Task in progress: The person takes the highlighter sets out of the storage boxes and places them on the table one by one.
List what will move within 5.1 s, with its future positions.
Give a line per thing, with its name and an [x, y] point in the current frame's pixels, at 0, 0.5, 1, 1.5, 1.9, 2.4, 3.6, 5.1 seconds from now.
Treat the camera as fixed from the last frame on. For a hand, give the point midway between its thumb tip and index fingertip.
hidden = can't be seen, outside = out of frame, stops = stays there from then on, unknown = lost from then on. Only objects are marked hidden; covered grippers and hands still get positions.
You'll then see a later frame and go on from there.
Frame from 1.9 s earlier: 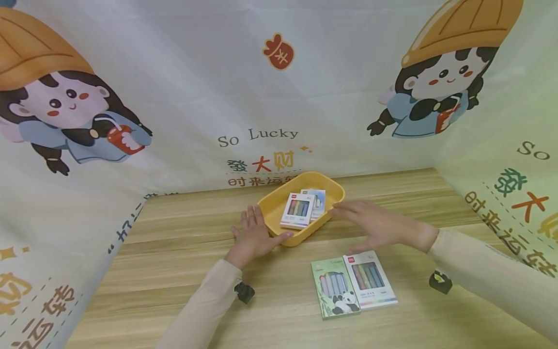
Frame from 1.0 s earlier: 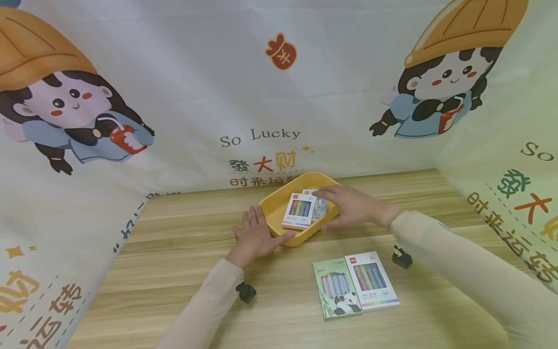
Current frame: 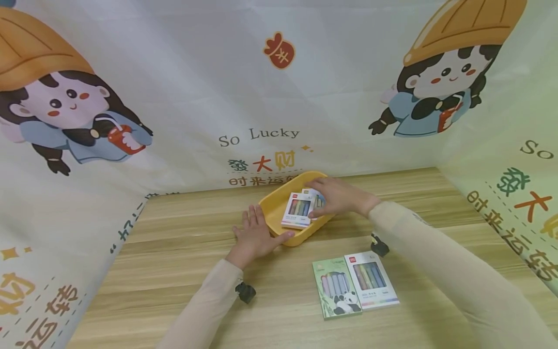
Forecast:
white windowed highlighter box: [298, 210] [298, 210] [298, 210] [298, 210] [298, 210] [298, 210] [298, 209] [302, 200]
right hand: [298, 198] [297, 197] [293, 198] [290, 201] [288, 203] [285, 205] [284, 208] [287, 199]

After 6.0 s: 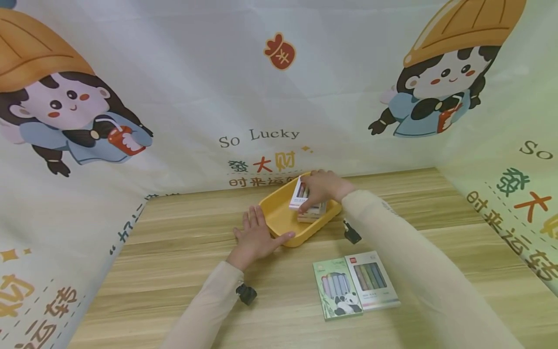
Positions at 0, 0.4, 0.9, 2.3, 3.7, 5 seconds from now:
white windowed highlighter box: [307, 193] [311, 193] [319, 197] [340, 209] [366, 220] [384, 235]
right hand: [292, 194] [295, 194] [302, 198] [320, 209] [343, 219] [360, 233]

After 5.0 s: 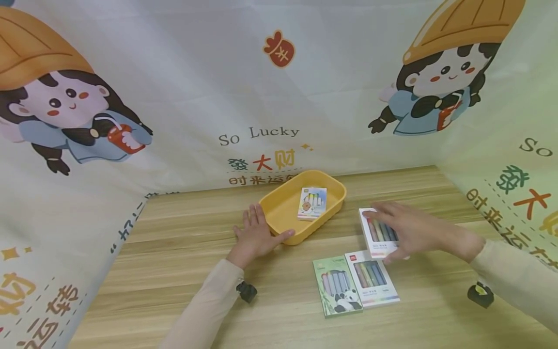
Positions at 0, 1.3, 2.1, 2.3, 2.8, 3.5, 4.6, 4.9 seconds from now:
white windowed highlighter box: [384, 233] [398, 247] [402, 255] [403, 258] [403, 264] [405, 267] stops
right hand: [359, 232] [372, 246] [376, 252] [377, 255] [378, 260] [379, 264] [380, 268] unknown

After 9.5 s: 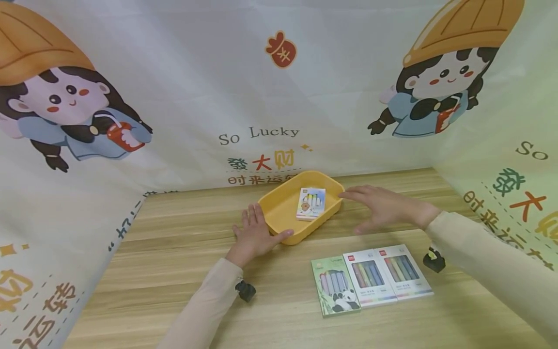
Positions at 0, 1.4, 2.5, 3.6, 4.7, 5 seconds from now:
right hand: [334, 210] [305, 193] [296, 194] [295, 198] stops

